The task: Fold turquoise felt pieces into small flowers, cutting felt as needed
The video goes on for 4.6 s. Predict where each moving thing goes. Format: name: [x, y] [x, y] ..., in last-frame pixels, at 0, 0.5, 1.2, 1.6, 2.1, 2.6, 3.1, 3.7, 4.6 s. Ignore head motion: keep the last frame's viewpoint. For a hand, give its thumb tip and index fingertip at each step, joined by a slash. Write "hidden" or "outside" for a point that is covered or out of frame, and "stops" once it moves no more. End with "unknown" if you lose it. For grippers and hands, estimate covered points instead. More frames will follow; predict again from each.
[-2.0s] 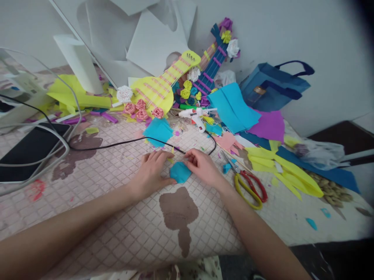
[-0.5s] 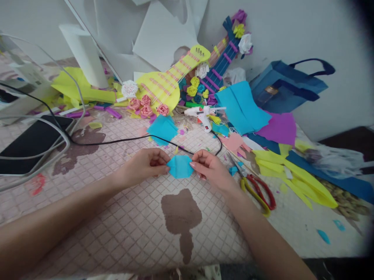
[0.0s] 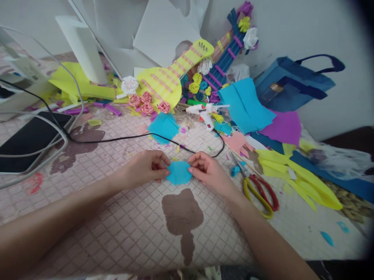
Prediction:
left hand: [170, 174]/[168, 168] [165, 165]/[159, 165] [163, 181]/[170, 183] [167, 181]/[169, 182] [168, 181]/[169, 179] [168, 176]/[168, 179] stops
right hand: [188, 170]/[190, 165] [192, 165]/[194, 162] [193, 180]/[186, 184] [191, 177]/[187, 180] stops

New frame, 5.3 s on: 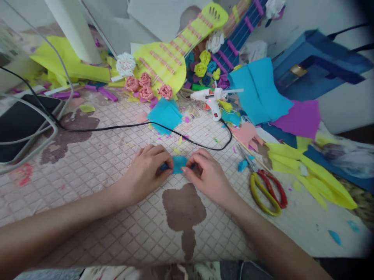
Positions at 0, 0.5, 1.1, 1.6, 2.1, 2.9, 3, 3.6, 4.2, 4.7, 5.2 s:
small turquoise felt piece: [179, 164] [177, 163] [179, 165] [181, 167] [184, 151] [185, 164] [184, 165] [178, 168] stops
left hand: [168, 168]/[171, 170] [179, 167]/[170, 164] [166, 167]/[169, 163] [182, 158]/[181, 154] [185, 139]/[177, 145] [186, 155]/[178, 150] [184, 155]/[177, 150] [164, 153]/[158, 154] [166, 172]/[171, 175] stops
right hand: [185, 169]/[188, 171] [188, 168]/[188, 169] [191, 169]/[190, 167] [191, 155]/[192, 156] [198, 150]/[192, 151] [194, 163]/[193, 158] [194, 167]/[192, 158] [199, 160]/[199, 160] [192, 172]/[187, 175] [191, 177]/[188, 170] [193, 173]/[188, 176]

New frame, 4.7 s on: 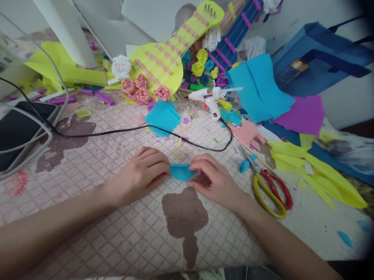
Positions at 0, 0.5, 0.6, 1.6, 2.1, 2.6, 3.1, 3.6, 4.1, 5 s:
right hand: [191, 180]/[189, 173] [193, 176]/[188, 179] [192, 177]/[187, 177] [192, 177]/[191, 179] [194, 178]/[192, 179] stops

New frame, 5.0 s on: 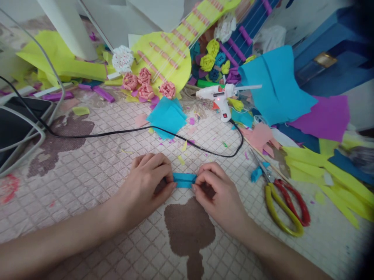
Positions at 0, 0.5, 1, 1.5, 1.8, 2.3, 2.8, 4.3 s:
left hand: [173, 181]/[171, 184] [170, 181]/[170, 184] [169, 181]/[177, 181] [169, 180]/[177, 179] [181, 181]/[178, 179] [170, 180]/[179, 180] [175, 186]/[177, 181] [173, 192]/[172, 190]
right hand: [198, 186]/[200, 191] [199, 187]/[199, 189] [199, 187]/[195, 188] [195, 182]/[196, 181] [193, 182]/[195, 180] [193, 189]/[189, 187] [195, 188]/[188, 191] [196, 188]/[193, 191]

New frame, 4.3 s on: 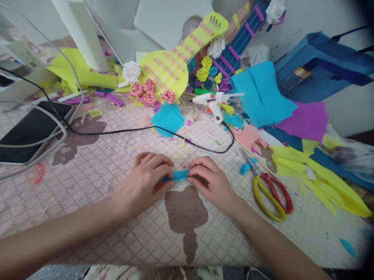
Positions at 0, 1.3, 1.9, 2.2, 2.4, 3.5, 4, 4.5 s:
small turquoise felt piece: [180, 175] [179, 174] [185, 157] [183, 157] [183, 157] [185, 161] [185, 160] [179, 160]
left hand: [172, 180]/[171, 179] [169, 170]/[170, 172] [188, 160]/[183, 163] [188, 162]/[182, 163] [184, 159]/[181, 163] [183, 164]/[179, 167] [181, 164]/[179, 166] [184, 167]/[179, 165]
right hand: [191, 177]/[189, 179] [191, 172]/[190, 172] [184, 164]/[187, 152] [185, 159]/[189, 159] [186, 161]/[189, 159] [196, 155]/[188, 161] [191, 160]/[188, 162] [192, 161]/[193, 163]

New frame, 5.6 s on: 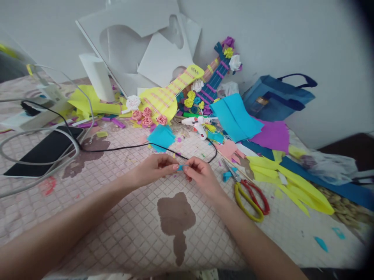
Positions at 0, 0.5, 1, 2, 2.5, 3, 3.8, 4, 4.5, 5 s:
small turquoise felt piece: [179, 167] [186, 167] [199, 181] [232, 173] [229, 173] [226, 175] stops
left hand: [179, 167]/[177, 169] [185, 171]/[182, 174] [203, 180]/[195, 183] [225, 174]/[225, 172] [224, 173]/[223, 168] [215, 174]/[218, 169] [149, 145]/[153, 142] [154, 145]/[157, 147] [158, 144]/[158, 146] [161, 150]/[161, 151]
right hand: [184, 167]/[187, 171] [191, 166]/[191, 172] [208, 177]/[207, 183] [250, 198]/[250, 186] [254, 200]/[255, 190] [244, 191]/[242, 185] [181, 166]/[176, 158] [180, 166]/[175, 161] [180, 166]/[176, 162] [181, 166]/[177, 155]

